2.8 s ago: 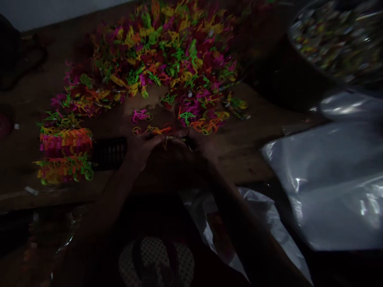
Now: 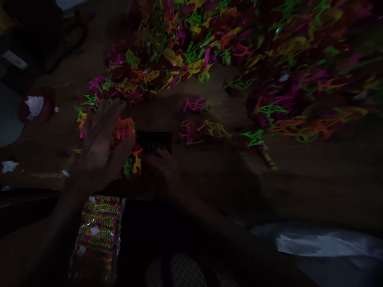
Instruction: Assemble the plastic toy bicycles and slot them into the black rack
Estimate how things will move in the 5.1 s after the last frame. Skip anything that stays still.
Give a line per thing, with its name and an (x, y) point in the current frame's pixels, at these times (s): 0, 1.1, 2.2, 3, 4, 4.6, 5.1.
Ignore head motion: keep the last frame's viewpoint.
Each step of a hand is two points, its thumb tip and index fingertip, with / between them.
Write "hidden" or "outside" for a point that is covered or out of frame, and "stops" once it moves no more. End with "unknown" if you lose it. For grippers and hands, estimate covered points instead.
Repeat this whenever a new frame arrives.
green bicycle frame with stick: (259, 145) (264, 134) (188, 141) (190, 157) hidden hidden hidden
pink toy bicycle with yellow wheel: (190, 132) (190, 132) (190, 132) (190, 132) (232, 137) (238, 122) (227, 133)
left hand: (133, 137)/(130, 106) (143, 145)/(143, 112) (201, 143)/(191, 144) (193, 156)/(185, 152) (235, 143)/(222, 135) (276, 134)/(245, 137) (260, 145)/(236, 146)
right hand: (141, 164)/(133, 160) (268, 147)/(256, 148) (198, 163)/(189, 157) (306, 124)/(291, 117) (243, 169)/(237, 149) outside/(371, 91) outside/(377, 92)

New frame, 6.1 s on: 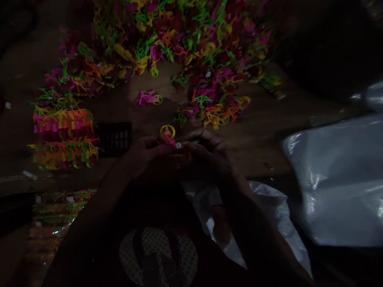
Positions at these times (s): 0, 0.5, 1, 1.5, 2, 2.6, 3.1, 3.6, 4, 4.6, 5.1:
pink toy bicycle with yellow wheel: (169, 137) (174, 142) (166, 140) (155, 146) (163, 145) (157, 140) (168, 131) (168, 133) (164, 134) (124, 139) (109, 126)
left hand: (178, 148)/(174, 147) (185, 155)/(175, 155) (164, 147)/(160, 149) (142, 156)/(159, 139) (146, 157)/(162, 140) (148, 143)/(152, 150) (158, 136)/(155, 145) (160, 138)/(158, 145) (156, 136)/(154, 145) (84, 119)/(89, 94) (88, 127)/(94, 107)
right hand: (181, 144)/(180, 142) (181, 154)/(181, 153) (174, 155)/(163, 148) (156, 161)/(151, 161) (157, 162)/(154, 158) (158, 156)/(154, 152) (163, 144)/(158, 140) (162, 147)/(159, 140) (161, 145)/(158, 142) (120, 142)/(117, 142) (108, 129)/(105, 130)

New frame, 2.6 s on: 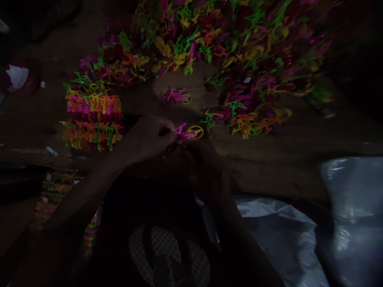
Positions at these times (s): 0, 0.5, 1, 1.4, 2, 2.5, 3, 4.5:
pink toy bicycle with yellow wheel: (188, 133) (207, 124) (206, 128) (201, 128) (150, 127) (132, 112) (129, 112) hidden
left hand: (175, 136)/(178, 144) (189, 130)/(183, 139) (189, 133)/(186, 140) (185, 130)/(181, 138) (119, 100)/(128, 75) (117, 111)/(126, 91) (116, 110)/(126, 89) (127, 110)/(133, 98)
right hand: (182, 151)/(177, 147) (192, 139)/(186, 135) (188, 142)/(185, 136) (189, 140)/(184, 137) (144, 131)/(141, 131) (132, 117)/(128, 118) (130, 118)/(124, 109) (175, 123)/(168, 119)

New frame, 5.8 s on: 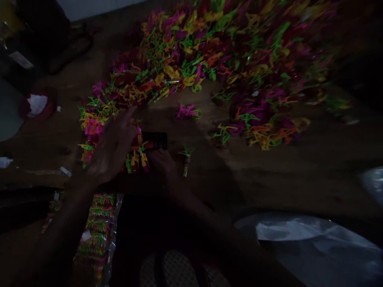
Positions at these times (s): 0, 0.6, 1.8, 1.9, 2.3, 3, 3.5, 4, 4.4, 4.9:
yellow toy bicycle with pink wheel: (143, 155) (142, 150) (143, 165) (143, 164) (142, 161) stops
left hand: (140, 133)/(142, 111) (146, 156)/(148, 115) (143, 144)/(147, 137) (146, 145)/(147, 139) (134, 134)/(143, 130) (134, 140)/(145, 125) (138, 142)/(147, 131) (141, 146)/(145, 131) (141, 146)/(145, 129) (142, 147)/(150, 126)
right hand: (147, 163)/(140, 160) (154, 151)/(149, 143) (148, 142)/(141, 143) (150, 142)/(142, 141) (153, 140)/(145, 139) (154, 155)/(146, 143) (151, 150)/(141, 143) (163, 111)/(157, 109) (164, 110)/(158, 105) (227, 117)/(221, 109)

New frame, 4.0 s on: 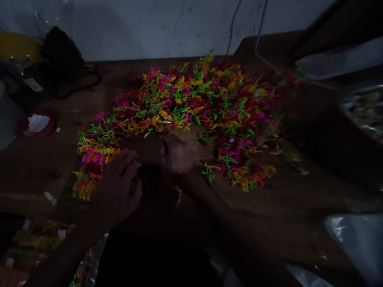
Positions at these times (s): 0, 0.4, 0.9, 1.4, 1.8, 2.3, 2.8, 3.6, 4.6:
green toy bicycle with yellow wheel: hidden hidden hidden hidden hidden (203, 194) (209, 210) (149, 162) (139, 166)
left hand: (137, 180)/(143, 166) (137, 180)/(143, 164) (138, 180)/(148, 162) (138, 180)/(147, 170) (139, 180)/(144, 170) (140, 180)/(146, 169) (143, 181)/(146, 154) (134, 166)/(143, 153) (137, 163)/(143, 152)
right hand: (160, 148)/(154, 144) (160, 144)/(155, 139) (213, 161)/(208, 152) (248, 156)/(239, 143) (244, 158)/(233, 150) (218, 207)/(211, 199) (199, 210)/(201, 207) (147, 167)/(142, 168) (143, 169)/(138, 163)

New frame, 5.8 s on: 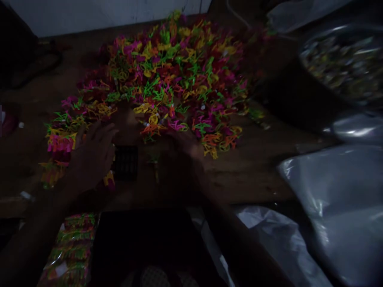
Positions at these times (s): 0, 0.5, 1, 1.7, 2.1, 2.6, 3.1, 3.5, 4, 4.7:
orange toy bicycle with yellow wheels: hidden hidden hidden (135, 169) (124, 172) (126, 169) (121, 172) hidden hidden hidden
orange toy bicycle with stick: (152, 131) (152, 131) (152, 131) (152, 131) (152, 131) (152, 131) (152, 131) (152, 131) (129, 137) (134, 146)
left hand: (112, 146)/(119, 132) (112, 146)/(119, 133) (112, 146)/(119, 133) (116, 145)/(121, 130) (114, 145)/(119, 132) (115, 144)/(118, 131) (109, 141)/(118, 130) (125, 163)/(122, 137) (118, 158)/(123, 132) (105, 151)/(114, 129)
right hand: (164, 141)/(158, 137) (161, 124)/(156, 123) (178, 127)/(180, 132) (128, 178)/(126, 180) (120, 178)/(119, 175) (124, 175)/(121, 174) (124, 180)/(120, 178) (120, 179)/(115, 177) (137, 144)/(132, 144) (129, 154)/(131, 156)

